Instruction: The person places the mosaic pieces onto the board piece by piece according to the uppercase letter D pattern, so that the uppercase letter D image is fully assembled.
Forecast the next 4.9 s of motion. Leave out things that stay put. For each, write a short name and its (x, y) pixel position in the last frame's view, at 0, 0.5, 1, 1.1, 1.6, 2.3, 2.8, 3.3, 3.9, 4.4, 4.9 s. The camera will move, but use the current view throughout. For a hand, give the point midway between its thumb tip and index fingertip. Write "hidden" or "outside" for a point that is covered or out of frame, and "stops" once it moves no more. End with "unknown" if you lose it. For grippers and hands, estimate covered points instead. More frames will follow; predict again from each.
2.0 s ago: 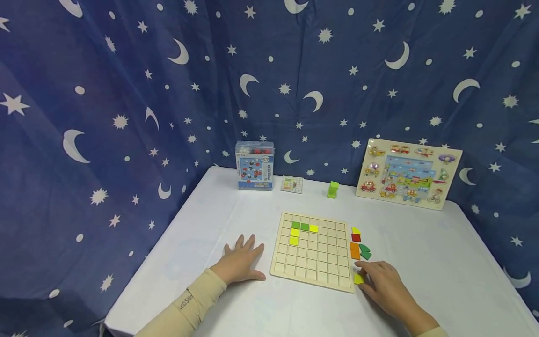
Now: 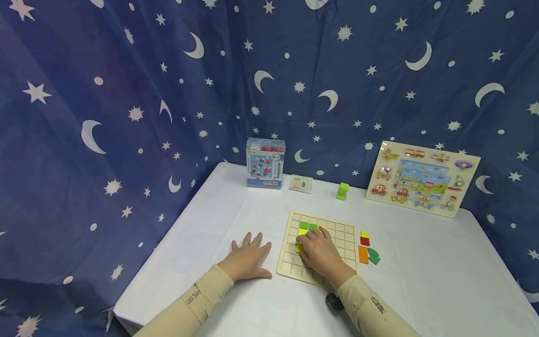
orange square tile: (363, 250) (363, 250) (363, 250) (363, 250) (363, 250) (363, 250) (362, 250) (362, 249) (335, 250) (300, 257) (298, 258)
right hand: (298, 246) (297, 247) (333, 244) (345, 243) (371, 250) (363, 250) (361, 248) (360, 248) (333, 250) (298, 257) (296, 257)

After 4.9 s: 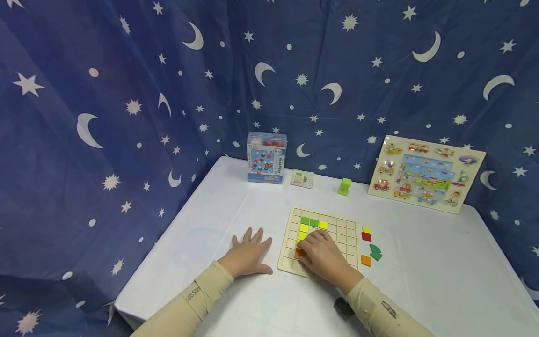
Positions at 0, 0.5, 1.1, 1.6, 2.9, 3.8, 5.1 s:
orange square tile: (366, 260) (366, 260) (366, 260) (365, 261) (309, 256) stops
yellow quarter-circle tile: (366, 229) (366, 229) (366, 229) (366, 229) (366, 229) (368, 231) (371, 241)
right hand: (297, 253) (334, 250) (364, 261) (364, 261) (306, 257) (365, 233) (370, 243)

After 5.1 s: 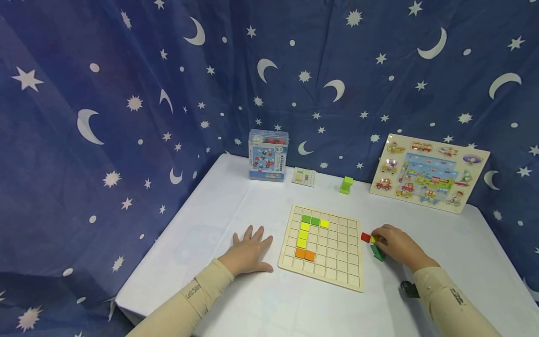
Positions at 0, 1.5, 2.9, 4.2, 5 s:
yellow quarter-circle tile: (372, 241) (323, 257) stops
red square tile: (365, 238) (365, 238) (365, 238) (365, 236) (332, 243)
right hand: (372, 243) (320, 260) (321, 257) (365, 239) (333, 244)

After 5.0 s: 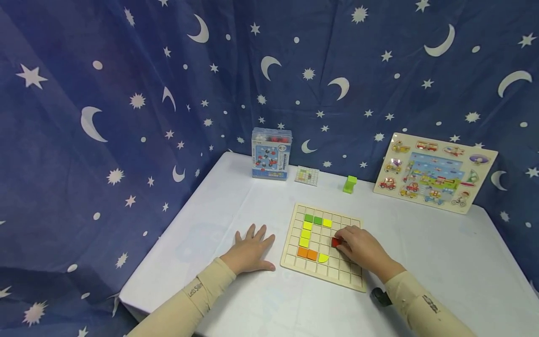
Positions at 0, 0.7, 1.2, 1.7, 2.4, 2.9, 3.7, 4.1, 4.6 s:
green quarter-circle tile: (378, 250) (378, 250) (378, 250) (377, 248) (377, 247) (353, 247) (337, 252) stops
right hand: (335, 243) (356, 240) (381, 254) (376, 243) (373, 251) (351, 248) (336, 253) (333, 252) (359, 249)

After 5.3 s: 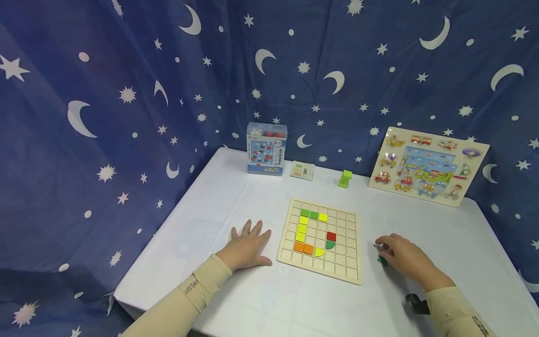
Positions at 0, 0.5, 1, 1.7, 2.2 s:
green quarter-circle tile: (382, 260) (382, 259) (383, 260) (343, 234) (332, 225)
right hand: (376, 251) (378, 263) (379, 264) (341, 236) (330, 229)

